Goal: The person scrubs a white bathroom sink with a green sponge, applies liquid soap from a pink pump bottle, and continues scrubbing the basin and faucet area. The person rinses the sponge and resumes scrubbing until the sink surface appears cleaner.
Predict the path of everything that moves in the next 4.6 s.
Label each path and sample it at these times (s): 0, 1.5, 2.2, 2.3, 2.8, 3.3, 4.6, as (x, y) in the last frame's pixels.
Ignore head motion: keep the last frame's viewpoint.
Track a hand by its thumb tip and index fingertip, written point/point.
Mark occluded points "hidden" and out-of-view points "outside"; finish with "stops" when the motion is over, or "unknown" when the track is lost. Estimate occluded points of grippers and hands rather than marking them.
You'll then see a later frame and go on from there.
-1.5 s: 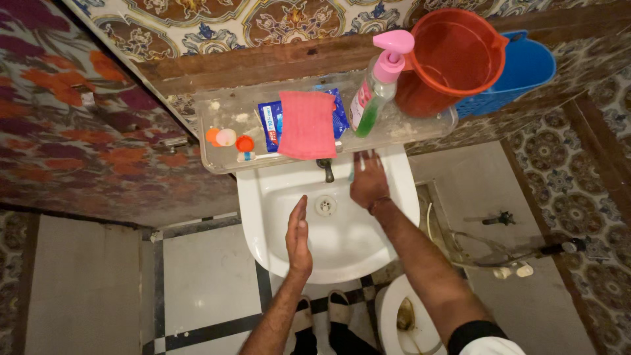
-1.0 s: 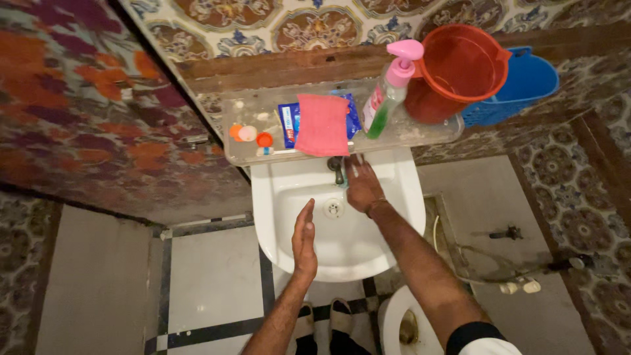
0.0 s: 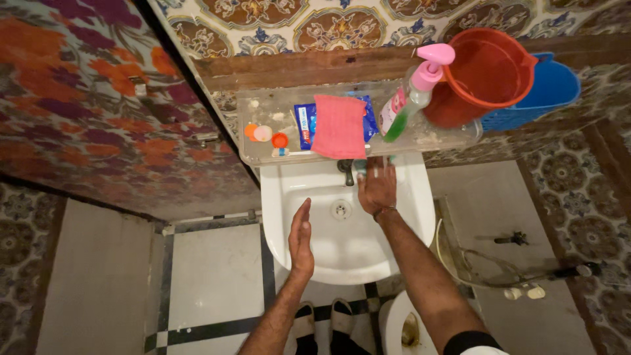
green sponge: (371, 168) (348, 179) (326, 177) (323, 175) (316, 173) (318, 174) (291, 174)
left hand: (305, 223)/(305, 202) (302, 232)/(304, 210) (297, 229)/(298, 209) (294, 229)/(295, 208) (288, 227)/(290, 205) (285, 229)/(287, 207) (265, 231)/(271, 208)
right hand: (359, 177)/(372, 154) (351, 199)/(343, 175) (326, 192)/(321, 171) (314, 194)/(321, 170) (303, 187)/(317, 162) (319, 192)/(314, 169) (279, 189)/(291, 162)

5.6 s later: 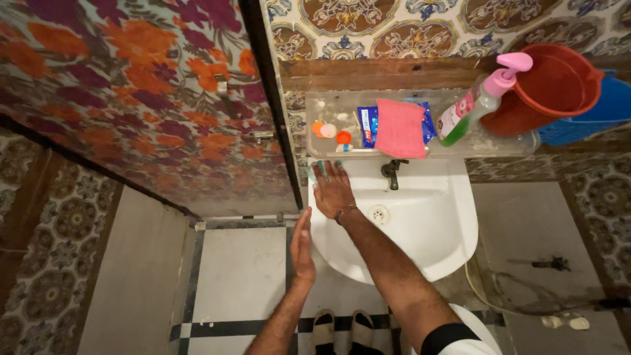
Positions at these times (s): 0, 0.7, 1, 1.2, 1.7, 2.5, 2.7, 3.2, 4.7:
green sponge: (323, 172) (324, 189) (321, 195) (320, 189) (317, 176) (320, 180) (321, 190) (322, 215) (320, 207)
left hand: (303, 231)/(306, 211) (302, 236)/(305, 216) (301, 238)/(303, 218) (297, 240)/(301, 218) (290, 239)/(293, 219) (290, 237)/(294, 217) (292, 239)/(296, 219) (293, 243)/(296, 222) (282, 232)/(288, 212)
right hand: (316, 188)/(316, 164) (315, 213)/(313, 188) (313, 218)/(313, 192) (309, 213)/(311, 186) (305, 196)/(312, 169) (309, 204)/(313, 176) (309, 214)/(314, 186) (313, 241)/(315, 212) (307, 235)/(314, 202)

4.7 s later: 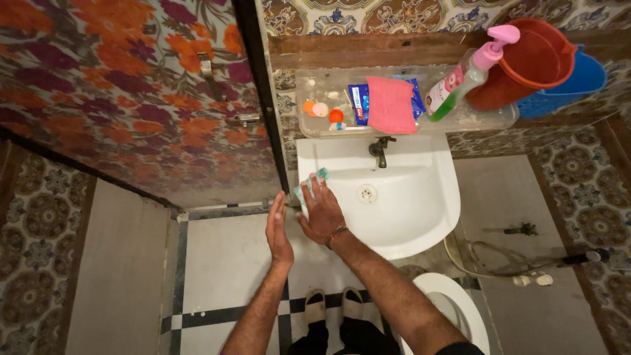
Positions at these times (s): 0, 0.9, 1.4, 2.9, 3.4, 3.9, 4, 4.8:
green sponge: (312, 187) (309, 162) (307, 158) (311, 197) (318, 217) (327, 226) (329, 227) (349, 240)
left hand: (276, 213)/(279, 194) (267, 207)/(271, 188) (266, 205)/(269, 186) (280, 229)/(281, 208) (288, 236)/(288, 213) (295, 241)/(294, 219) (296, 243)/(295, 220) (308, 244)/(308, 220)
right hand: (300, 216)/(305, 183) (295, 190)/(304, 158) (293, 180)/(301, 150) (302, 228)/(306, 194) (306, 249)/(313, 215) (317, 253)/(326, 218) (319, 255)/(328, 219) (339, 265)/(348, 232)

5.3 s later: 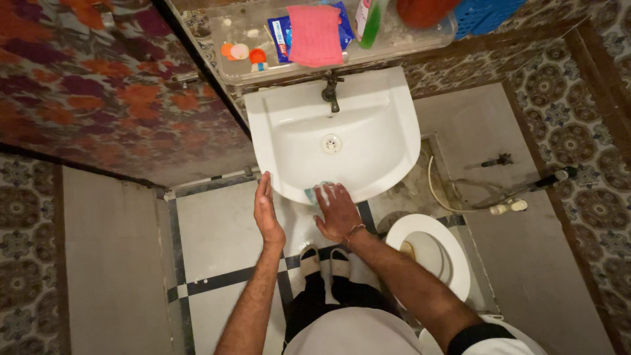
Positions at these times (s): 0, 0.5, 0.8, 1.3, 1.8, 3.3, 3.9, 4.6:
green sponge: (321, 193) (338, 193) (352, 189) (361, 187) (365, 184) (308, 191) (333, 192) (368, 184)
left hand: (262, 197)/(264, 175) (269, 195)/(270, 174) (273, 196)/(275, 175) (272, 199)/(273, 178) (275, 200)/(277, 178) (264, 195)/(267, 174) (273, 195)/(275, 173) (281, 195)/(282, 173)
right hand: (316, 218)/(318, 186) (329, 214)/(335, 186) (345, 211)/(349, 185) (353, 208)/(356, 183) (350, 210)/(360, 182) (297, 225)/(304, 185) (329, 223)/(331, 188) (362, 214)/(362, 183)

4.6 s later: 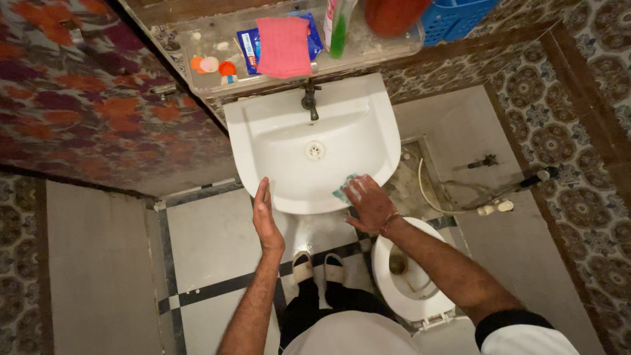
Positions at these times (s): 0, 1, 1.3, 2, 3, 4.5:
green sponge: (350, 188) (374, 171) (374, 166) (380, 153) (384, 139) (372, 111)
left hand: (260, 203)/(263, 181) (277, 197)/(278, 177) (275, 199)/(275, 179) (270, 200)/(272, 180) (274, 185)/(274, 166) (278, 167)/(279, 151)
right hand: (345, 219)/(345, 188) (373, 202)/(369, 173) (388, 181)/(373, 167) (388, 150)/(394, 138) (380, 150)/(388, 125) (370, 120)/(376, 94)

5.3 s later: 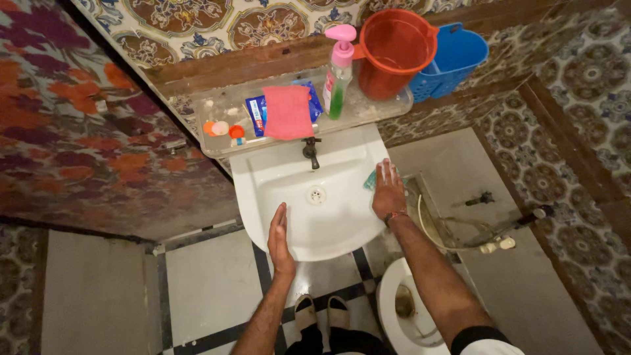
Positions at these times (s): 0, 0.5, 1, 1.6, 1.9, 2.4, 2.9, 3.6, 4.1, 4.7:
green sponge: (378, 178) (382, 191) (355, 201) (336, 199) (338, 191) (328, 190) (312, 183) (301, 180) (290, 184) (294, 187)
soap bottle with pink pump: (337, 77) (337, 77) (337, 77) (337, 77) (337, 77) (337, 77) (337, 77) (337, 77) (338, 77) (365, 114)
left hand: (278, 226)/(280, 207) (273, 229)/(277, 210) (283, 227)/(283, 207) (290, 213)/(291, 193) (302, 208)/(297, 186) (320, 203)/(311, 182) (311, 194)/(314, 186) (298, 190)/(296, 169) (282, 190)/(284, 169) (282, 191)/(287, 172)
right hand: (384, 190)/(381, 164) (387, 202)/(382, 179) (372, 198)/(359, 192) (357, 190)/(338, 186) (356, 180)/(336, 178) (339, 183)/(332, 178) (322, 179)/(322, 171) (330, 118)/(345, 97) (319, 93)/(345, 76) (342, 112)/(366, 93)

